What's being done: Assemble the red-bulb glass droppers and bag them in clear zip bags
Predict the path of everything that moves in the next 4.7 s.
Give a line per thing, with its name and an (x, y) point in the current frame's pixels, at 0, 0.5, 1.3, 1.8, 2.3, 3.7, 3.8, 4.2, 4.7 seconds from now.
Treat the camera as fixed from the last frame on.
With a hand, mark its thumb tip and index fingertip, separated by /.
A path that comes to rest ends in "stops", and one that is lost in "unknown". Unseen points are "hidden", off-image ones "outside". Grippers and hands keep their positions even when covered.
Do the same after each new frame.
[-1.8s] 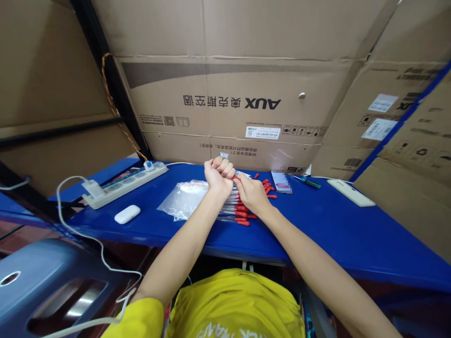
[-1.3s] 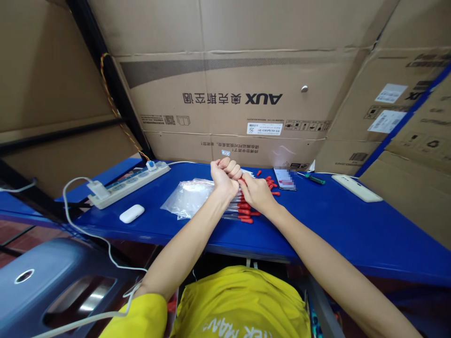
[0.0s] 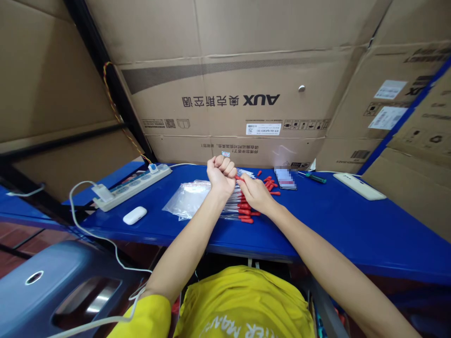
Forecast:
left hand: (218, 155)/(216, 169) (224, 158)/(220, 171) (217, 157)/(214, 169) (212, 157)/(209, 169) (219, 150)/(219, 157) (233, 186)/(235, 185) (234, 181)/(232, 181) (221, 150)/(230, 164) (215, 158)/(216, 173)
right hand: (238, 181)/(241, 188) (239, 182)/(240, 188) (237, 179)/(239, 187) (235, 179)/(241, 190) (242, 178)/(243, 181) (235, 178)/(233, 176) (235, 177)/(234, 176) (241, 174)/(240, 175) (277, 196)/(279, 194)

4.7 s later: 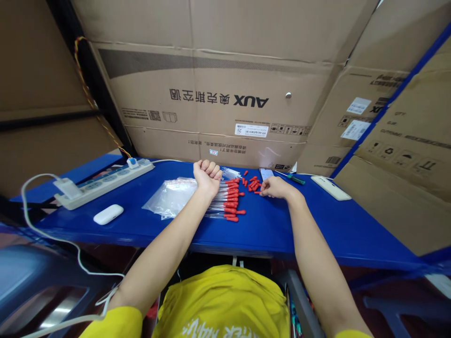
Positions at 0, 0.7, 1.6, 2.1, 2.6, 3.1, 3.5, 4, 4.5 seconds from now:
red rubber bulb: (259, 192) (227, 178) (226, 177) (226, 178) (224, 178) (225, 177) (225, 178) (227, 174) (228, 175)
left hand: (203, 156)/(203, 172) (197, 155)/(199, 169) (199, 156)/(198, 170) (200, 156)/(199, 170) (191, 155)/(197, 169) (190, 154)/(196, 169) (192, 156)/(198, 170) (200, 156)/(201, 170) (200, 156)/(201, 170)
right hand: (261, 197)/(263, 195) (225, 183)/(226, 183) (224, 181)/(224, 183) (224, 181)/(224, 183) (221, 183)/(221, 182) (223, 181)/(221, 180) (223, 181)/(221, 181) (226, 178)/(225, 181) (226, 177)/(226, 183)

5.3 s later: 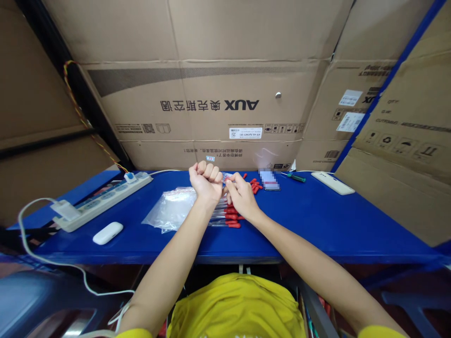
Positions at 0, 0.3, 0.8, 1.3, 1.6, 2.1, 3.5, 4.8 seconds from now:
left hand: (201, 163)/(201, 177) (192, 164)/(193, 178) (196, 163)/(197, 178) (199, 163)/(200, 178) (200, 162)/(200, 178) (202, 161)/(200, 176) (191, 156)/(200, 175) (197, 154)/(202, 174)

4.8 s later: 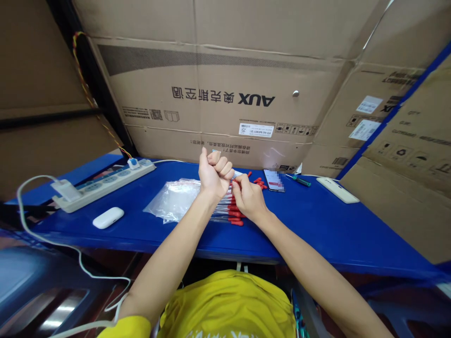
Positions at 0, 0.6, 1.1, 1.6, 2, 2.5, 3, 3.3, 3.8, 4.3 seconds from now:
red rubber bulb: (235, 180) (235, 176) (235, 178) (232, 183) (231, 186) (232, 186) (227, 188) (226, 188) stops
left hand: (206, 146)/(210, 167) (196, 148)/(201, 168) (204, 152)/(204, 168) (209, 159)/(207, 173) (203, 166)/(203, 181) (208, 175)/(205, 188) (200, 174)/(199, 189) (187, 172)/(195, 187) (189, 171)/(197, 186) (197, 166)/(200, 184)
right hand: (234, 183)/(233, 186) (231, 179)/(233, 180) (232, 181)/(231, 178) (233, 187)/(229, 185) (232, 192)/(227, 187) (234, 197)/(229, 193) (228, 196)/(225, 189) (230, 193)/(227, 192) (228, 193)/(226, 194) (228, 196)/(224, 196)

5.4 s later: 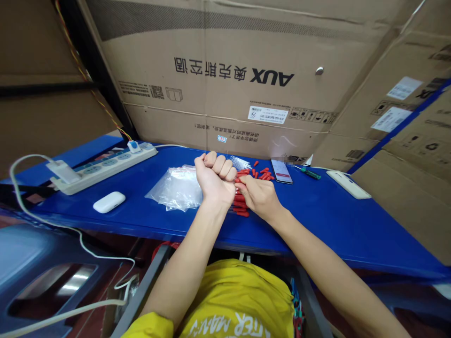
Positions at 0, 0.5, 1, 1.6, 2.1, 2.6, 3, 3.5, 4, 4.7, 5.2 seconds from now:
red rubber bulb: (237, 180) (236, 179) (237, 181) (233, 180) (230, 182) stops
left hand: (208, 152)/(206, 171) (207, 150)/(205, 168) (207, 151)/(206, 171) (203, 156)/(202, 175) (199, 157)/(196, 174) (200, 158)/(198, 174) (194, 158)/(198, 174) (201, 158)/(200, 174) (203, 159)/(201, 174) (196, 158)/(200, 175) (204, 162)/(203, 178)
right hand: (237, 185)/(236, 187) (236, 183)/(234, 187) (233, 187)/(235, 192) (230, 185)/(232, 191) (231, 188)/(234, 190) (229, 190)/(230, 182) (232, 187)/(228, 183) stops

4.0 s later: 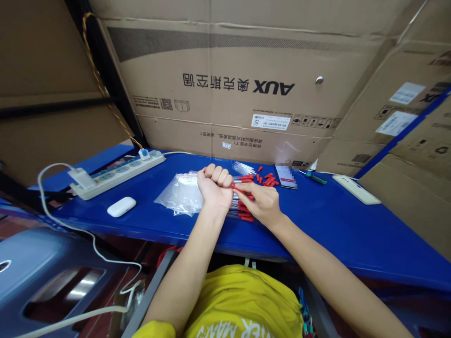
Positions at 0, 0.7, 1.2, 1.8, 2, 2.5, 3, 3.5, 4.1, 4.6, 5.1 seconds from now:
left hand: (209, 166)/(207, 180) (203, 165)/(206, 180) (210, 168)/(209, 183) (199, 162)/(202, 181) (195, 160)/(202, 180) (201, 164)/(203, 182) (205, 164)/(206, 181) (203, 163)/(204, 181) (192, 165)/(206, 182) (206, 165)/(207, 182) (207, 164)/(208, 182)
right hand: (236, 191)/(233, 190) (236, 190)/(232, 190) (234, 190)/(231, 189) (235, 189)/(233, 192) (235, 188)/(236, 192) (234, 189)/(231, 190) (233, 192)/(233, 192) (235, 193)/(238, 201) stops

